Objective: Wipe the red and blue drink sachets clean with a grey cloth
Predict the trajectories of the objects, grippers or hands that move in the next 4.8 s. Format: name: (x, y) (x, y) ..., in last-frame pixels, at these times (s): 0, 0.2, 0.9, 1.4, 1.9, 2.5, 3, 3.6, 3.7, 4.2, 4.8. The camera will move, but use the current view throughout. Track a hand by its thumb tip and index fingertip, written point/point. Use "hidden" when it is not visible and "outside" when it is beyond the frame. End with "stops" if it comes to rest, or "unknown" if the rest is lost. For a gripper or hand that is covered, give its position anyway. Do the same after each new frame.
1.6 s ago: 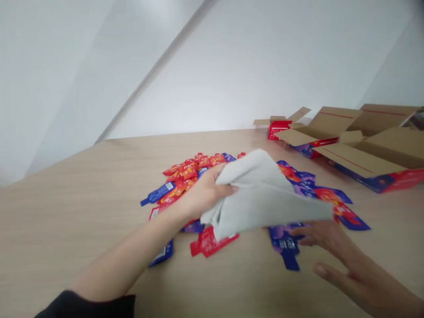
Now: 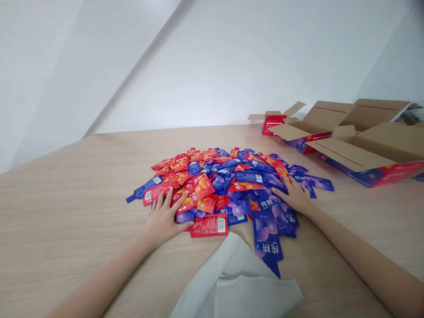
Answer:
grey cloth: (235, 284) (235, 284) (235, 284) (235, 284) (235, 284) (235, 284) (235, 284) (235, 284) (235, 284) (235, 284) (244, 273)
pile of red and blue sachets: (222, 187) (220, 186) (204, 187) (189, 188) (174, 189) (167, 188) (163, 188) (155, 186) (152, 185) (151, 181) (155, 179)
left hand: (190, 221)/(186, 194) (188, 219)/(184, 193) (172, 219)/(168, 195) (152, 222)/(149, 199) (131, 221)/(129, 199) (122, 213)/(119, 196) (186, 257)/(193, 224) (166, 235)/(171, 211) (159, 231)/(165, 209) (152, 221)/(151, 203) (208, 281)/(223, 253)
right hand: (274, 188)/(285, 176) (267, 185)/(278, 174) (235, 178)/(244, 168) (213, 181)/(221, 169) (195, 181)/(206, 168) (184, 182)/(195, 167) (260, 258)/(250, 222) (198, 221)/(195, 195) (191, 219)/(189, 194) (178, 208)/(176, 184) (313, 168)/(326, 165)

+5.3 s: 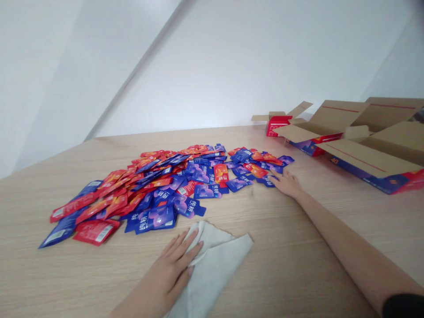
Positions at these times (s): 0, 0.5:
left hand: (189, 269)/(205, 244) (185, 261)/(198, 238)
right hand: (268, 177)/(272, 171) (226, 184)/(231, 177)

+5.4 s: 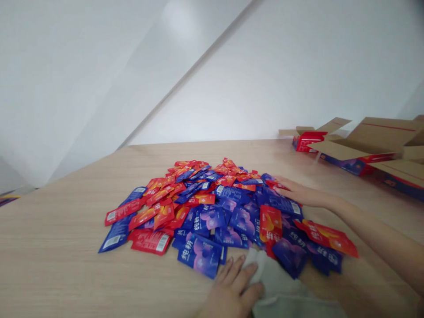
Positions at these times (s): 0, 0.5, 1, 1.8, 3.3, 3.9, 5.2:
grey cloth: (278, 290) outside (278, 270) (267, 248) outside outside outside
pile of red and blue sachets: (215, 212) (216, 209) (214, 203) (206, 201) (199, 201) stops
blue drink sachet: hidden hidden hidden hidden (289, 206) (351, 288) (390, 316)
left hand: (243, 300)/(261, 289) outside/(293, 314) (245, 259)/(266, 245) (237, 243)/(255, 229) outside/(327, 309) outside/(346, 288) outside
right hand: (272, 189)/(268, 178) (284, 216)/(287, 199) (260, 201)/(262, 186) (253, 178)/(257, 172) (294, 221)/(293, 212) (331, 253)/(318, 258) (332, 316)/outside

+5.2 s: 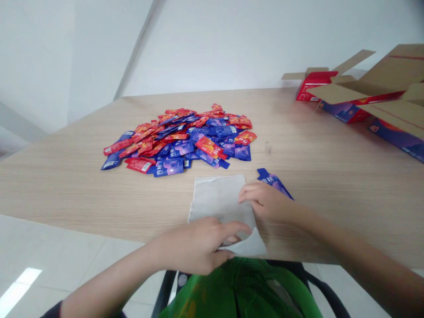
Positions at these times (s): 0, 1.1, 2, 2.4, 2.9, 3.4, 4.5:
grey cloth: (222, 210) (217, 192) (227, 187) (227, 196) (221, 198) (234, 206) (263, 173)
left hand: (230, 258)/(253, 239) (221, 172)/(224, 171) (230, 214)/(235, 201) (221, 231)/(227, 209) (224, 232)/(234, 223) (223, 190)/(229, 197) (246, 206)/(247, 191)
right hand: (252, 200)/(237, 206) (239, 166)/(229, 163) (239, 182)/(236, 169) (229, 207)/(227, 198) (238, 217)/(228, 216) (246, 214)/(224, 195) (253, 188)/(252, 175)

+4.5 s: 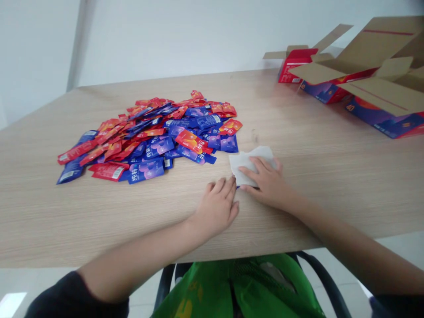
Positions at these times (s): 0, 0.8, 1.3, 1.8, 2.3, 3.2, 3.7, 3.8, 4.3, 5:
grey cloth: (252, 166) (270, 164) (256, 176) (261, 183) (265, 178) (254, 182) (261, 183) (267, 182) (253, 184) (271, 188)
blue drink sachet: hidden (251, 182) (247, 182) (248, 181) (245, 180) (243, 186) (238, 187) (239, 186) (255, 171) (240, 186)
left hand: (238, 204)/(237, 187) (238, 206)/(235, 187) (235, 208)/(235, 187) (237, 209)/(234, 188) (235, 208)/(233, 187) (232, 208)/(232, 195) (228, 207)/(231, 190) (228, 208)/(231, 191) (231, 211)/(231, 198) (234, 208)/(233, 192)
right hand: (243, 183)/(241, 169) (271, 171)/(264, 160) (256, 183)/(248, 171) (246, 190)/(237, 177) (251, 183)/(242, 170) (250, 175)/(242, 165) (241, 187)/(240, 170) (246, 185)/(244, 171) (234, 198)/(226, 181) (251, 198)/(244, 176)

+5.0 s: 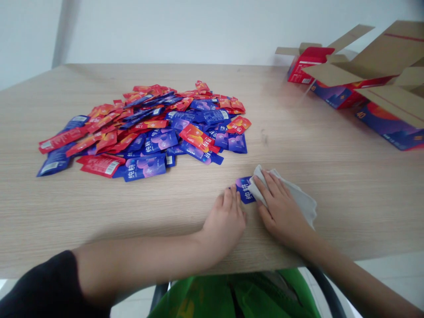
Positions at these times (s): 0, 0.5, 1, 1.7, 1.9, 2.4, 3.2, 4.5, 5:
grey cloth: (284, 194) (280, 196) (274, 198) (294, 201) (283, 199) (284, 204) (289, 212) (286, 193) (270, 192)
blue drink sachet: (248, 189) (245, 189) (240, 183) (251, 187) (247, 188) (251, 186) (257, 185) (249, 192) (233, 192)
right hand: (260, 204)/(253, 179) (261, 209)/(255, 181) (256, 211)/(248, 183) (271, 208)/(267, 182) (263, 211)/(256, 183) (265, 219)/(254, 191) (276, 230)/(254, 204) (258, 195)/(261, 175) (249, 201)/(243, 183)

